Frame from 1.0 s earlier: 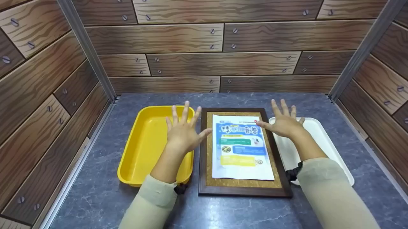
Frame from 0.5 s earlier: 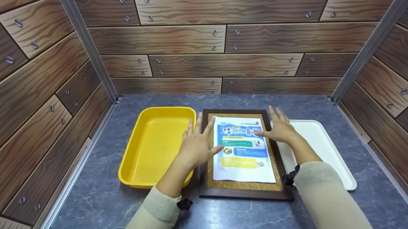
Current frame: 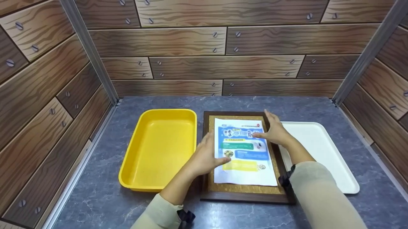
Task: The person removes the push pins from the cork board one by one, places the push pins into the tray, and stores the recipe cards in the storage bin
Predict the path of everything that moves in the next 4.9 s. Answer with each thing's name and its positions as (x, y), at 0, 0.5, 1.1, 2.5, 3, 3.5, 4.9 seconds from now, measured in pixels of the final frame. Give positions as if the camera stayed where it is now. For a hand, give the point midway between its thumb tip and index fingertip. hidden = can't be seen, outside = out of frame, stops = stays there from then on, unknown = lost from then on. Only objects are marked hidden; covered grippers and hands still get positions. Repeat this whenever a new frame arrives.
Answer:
left hand: (227, 146) (230, 156) (229, 157) (224, 162) stops

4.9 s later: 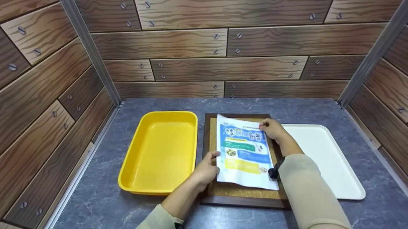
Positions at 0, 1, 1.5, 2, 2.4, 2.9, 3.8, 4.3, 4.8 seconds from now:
colorful printed recipe sheet: (245, 151) (240, 149) (232, 150) (221, 153) (209, 152) (195, 150) (168, 148) (166, 151) (166, 153)
red push pin: (260, 127) (264, 124) (266, 125) (280, 129) (289, 132) (299, 136) (300, 144) stops
left hand: (225, 164) (223, 158) (218, 160) (206, 160) (192, 158) (176, 160) (150, 159) stops
right hand: (264, 130) (267, 127) (269, 129) (282, 131) (291, 134) (301, 140) (302, 148) stops

